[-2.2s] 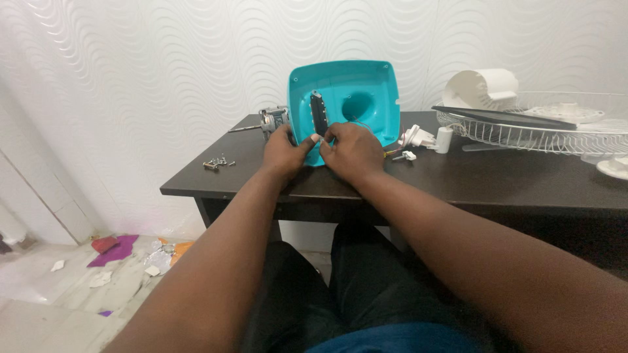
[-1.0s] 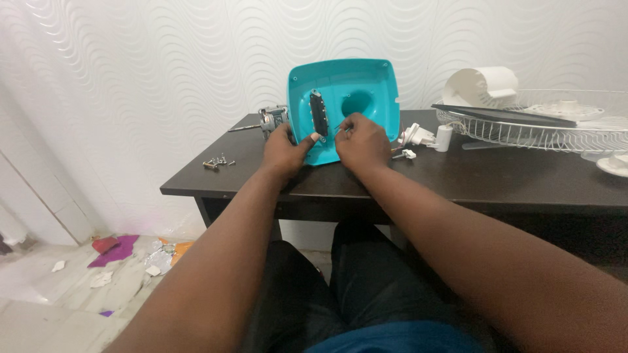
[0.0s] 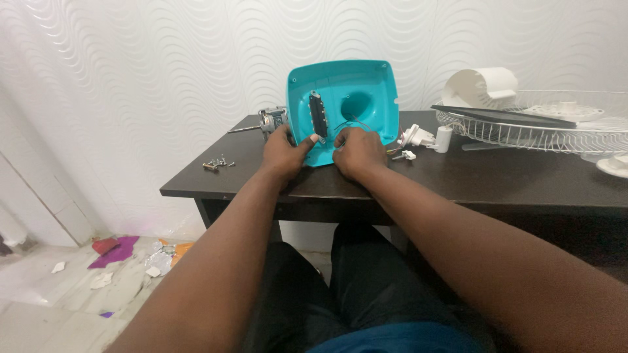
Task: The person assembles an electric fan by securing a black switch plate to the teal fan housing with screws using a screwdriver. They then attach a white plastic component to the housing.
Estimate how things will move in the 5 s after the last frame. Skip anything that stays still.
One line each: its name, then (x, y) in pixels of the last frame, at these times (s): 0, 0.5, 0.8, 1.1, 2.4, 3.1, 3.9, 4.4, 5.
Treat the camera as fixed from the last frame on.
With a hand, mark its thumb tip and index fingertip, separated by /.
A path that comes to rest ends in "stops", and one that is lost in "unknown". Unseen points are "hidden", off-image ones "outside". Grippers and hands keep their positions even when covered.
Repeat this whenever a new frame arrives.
right hand: (341, 151)/(338, 146) (328, 140)/(329, 129) (328, 140)/(330, 132) (323, 143)/(330, 135) stops

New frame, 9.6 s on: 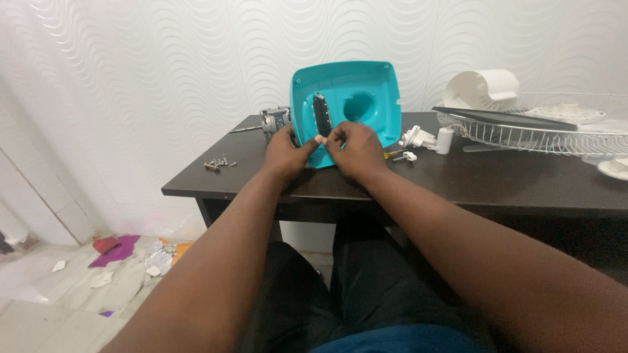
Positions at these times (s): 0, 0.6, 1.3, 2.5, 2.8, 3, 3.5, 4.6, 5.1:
yellow-handled screwdriver: (391, 155) (391, 155) (391, 155) hidden hidden hidden (345, 128) (344, 135) (343, 137)
left hand: (320, 139)/(311, 132) (320, 140)/(307, 135) (321, 140)/(306, 135) (319, 138)/(301, 132) (318, 138)/(300, 134) (317, 140)/(300, 137) stops
right hand: (322, 140)/(335, 144) (324, 143)/(334, 144) (325, 144)/(334, 142) (338, 152)/(356, 150) (333, 149)/(345, 146) (328, 147)/(339, 139) (336, 120)/(346, 106) (329, 137)/(337, 130) (332, 141)/(336, 133)

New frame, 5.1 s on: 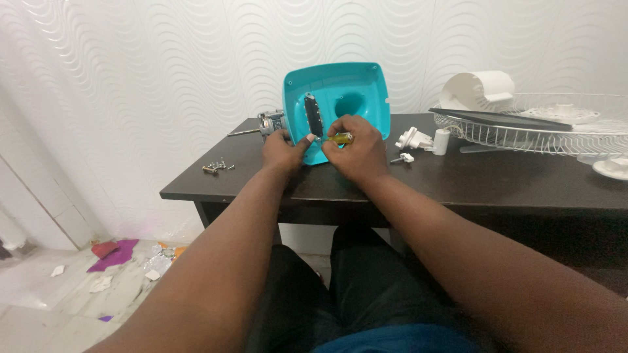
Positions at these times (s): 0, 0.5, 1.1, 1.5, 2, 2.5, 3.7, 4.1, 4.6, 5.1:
right hand: (329, 142)/(334, 134) (329, 142)/(331, 132) (323, 132)/(346, 147) (327, 138)/(334, 128) (321, 137)/(332, 136) (328, 132)/(341, 130) (327, 133)/(341, 138) (323, 135)/(341, 141) (325, 139)/(332, 132) (321, 137)/(336, 139)

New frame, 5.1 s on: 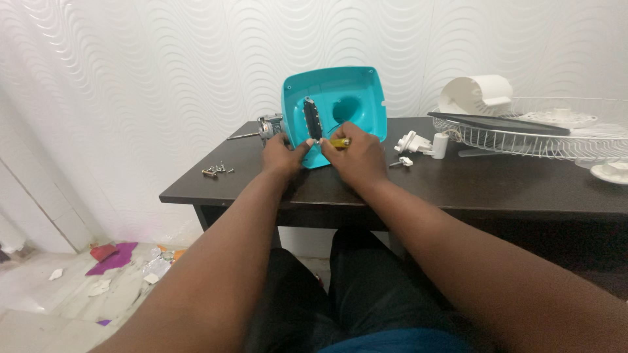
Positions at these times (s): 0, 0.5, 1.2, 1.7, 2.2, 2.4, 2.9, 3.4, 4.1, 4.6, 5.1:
yellow-handled screwdriver: (338, 142) (338, 134) (337, 139) (338, 141) (351, 135) (347, 137) (347, 138) (344, 140) (374, 126) (376, 126) (370, 126)
left hand: (312, 143)/(294, 143) (311, 144)/(294, 143) (312, 143)/(293, 142) (311, 144)/(295, 142) (315, 144)/(299, 140) (314, 145)/(300, 142) (313, 139)/(295, 143) (275, 121)/(277, 141) (278, 134)/(278, 143) (258, 140)/(258, 138) (257, 152)/(252, 142)
right hand: (321, 140)/(336, 143) (323, 140)/(333, 139) (323, 144)/(331, 139) (322, 144)/(334, 144) (331, 131)/(348, 142) (332, 135)/(343, 138) (330, 135)/(334, 131) (327, 136)/(330, 135) (354, 117)/(352, 132) (355, 115)/(356, 131) (349, 118)/(351, 133)

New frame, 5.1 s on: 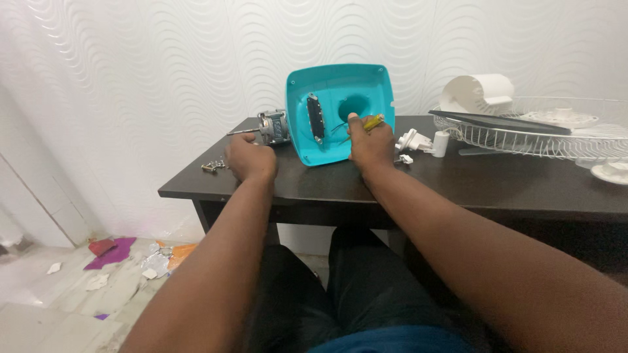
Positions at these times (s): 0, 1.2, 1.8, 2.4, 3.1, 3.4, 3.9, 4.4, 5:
yellow-handled screwdriver: (371, 124) (369, 124) (368, 123) (351, 129) (335, 138) (338, 134) (343, 130) stops
small metal screw: hidden hidden (213, 149) (257, 143) (316, 134) (318, 132) hidden hidden hidden
left hand: (256, 147)/(251, 137) (215, 162)/(205, 169) (213, 145)/(216, 149) (271, 142)/(273, 138) (315, 134)/(316, 130) (314, 134)/(317, 129) (319, 124)/(315, 107) (301, 97)/(300, 65) (306, 95)/(303, 68)
right hand: (350, 115)/(351, 130) (349, 116)/(350, 133) (347, 116)/(348, 131) (333, 121)/(337, 133) (321, 137)/(318, 132) (321, 133)/(319, 131) (328, 128)/(333, 132) (330, 125)/(334, 130) (331, 125)/(336, 128)

